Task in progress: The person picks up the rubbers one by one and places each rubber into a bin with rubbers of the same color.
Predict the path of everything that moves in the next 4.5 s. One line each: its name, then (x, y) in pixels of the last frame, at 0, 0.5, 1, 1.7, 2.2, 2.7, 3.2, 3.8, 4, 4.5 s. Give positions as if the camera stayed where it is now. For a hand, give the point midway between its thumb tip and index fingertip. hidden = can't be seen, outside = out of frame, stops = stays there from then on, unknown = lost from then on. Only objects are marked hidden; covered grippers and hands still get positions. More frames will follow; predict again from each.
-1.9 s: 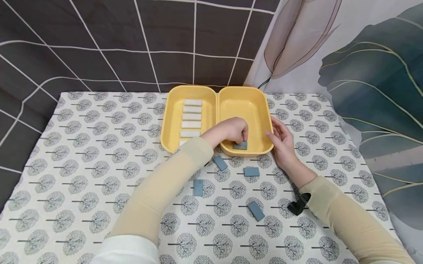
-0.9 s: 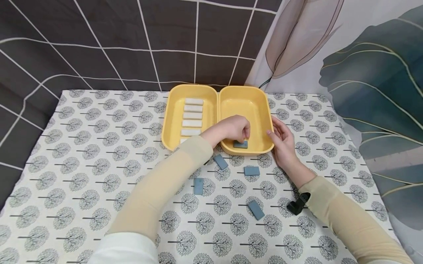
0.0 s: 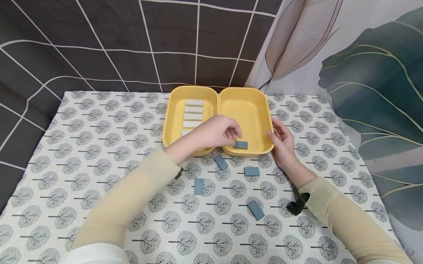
blue rectangular rubber: (199, 186) (199, 186) (199, 186) (199, 186) (199, 186) (198, 186) (195, 187) (192, 189) (194, 184) (201, 160)
left hand: (239, 140) (230, 156) (218, 173) (207, 185) (205, 186) (203, 184) (199, 186) (193, 190) (194, 184) (202, 159)

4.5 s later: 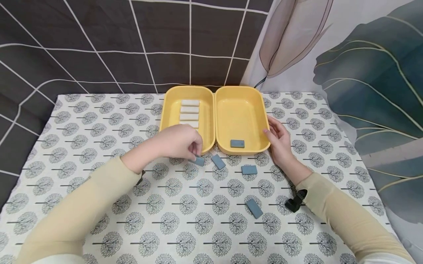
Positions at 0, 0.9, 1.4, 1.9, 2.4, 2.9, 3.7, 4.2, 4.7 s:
blue rectangular rubber: (198, 160) (220, 127) (232, 122) (236, 124) (239, 128) (238, 133) stops
left hand: (199, 159) (222, 125) (234, 119) (239, 122) (242, 125) (241, 130) stops

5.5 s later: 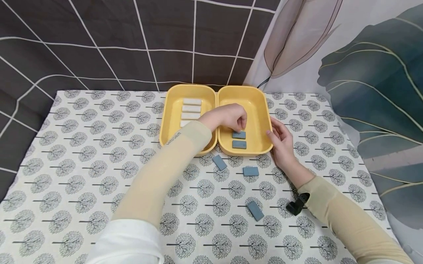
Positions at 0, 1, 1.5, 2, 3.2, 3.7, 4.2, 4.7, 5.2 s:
blue rectangular rubber: (219, 163) (219, 163) (219, 163) (219, 163) (220, 166) (222, 169) (221, 172) (220, 173) (220, 176)
left hand: (244, 130) (251, 128) (239, 144) (233, 161) (231, 174) (228, 171) (228, 174) (227, 177) (227, 179)

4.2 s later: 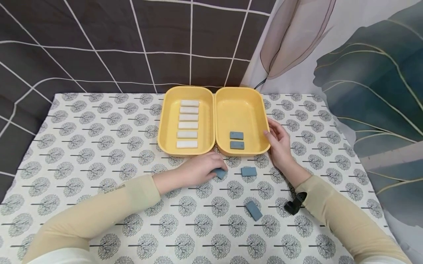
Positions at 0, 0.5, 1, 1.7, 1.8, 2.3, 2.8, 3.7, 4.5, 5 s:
blue rectangular rubber: (219, 172) (218, 174) (218, 177) (219, 177) (221, 177) (230, 168) (236, 148) (236, 118) (236, 119) (236, 122)
left hand: (226, 174) (225, 177) (224, 179) (224, 179) (227, 179) (236, 170) (242, 150) (241, 116) (242, 117) (242, 120)

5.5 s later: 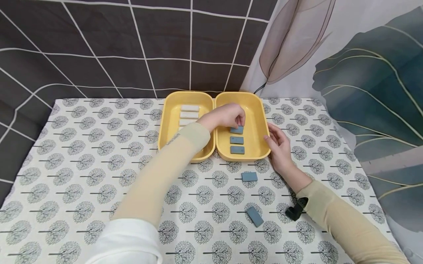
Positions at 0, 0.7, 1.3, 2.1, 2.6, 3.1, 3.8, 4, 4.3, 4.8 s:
left hand: (243, 126) (242, 127) (242, 128) (243, 127) (242, 128) (247, 124) (257, 122) (261, 129) (265, 143) (268, 170)

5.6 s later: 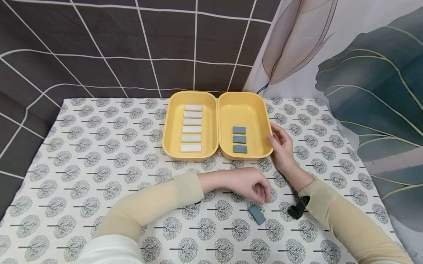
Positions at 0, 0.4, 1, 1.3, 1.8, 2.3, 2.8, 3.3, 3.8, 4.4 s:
blue rectangular rubber: (257, 214) (257, 214) (257, 214) (257, 214) (256, 213) (256, 210) (258, 211) (260, 206) (257, 190) (254, 163)
left hand: (269, 204) (267, 211) (261, 215) (260, 217) (259, 215) (258, 213) (261, 214) (262, 207) (260, 191) (257, 162)

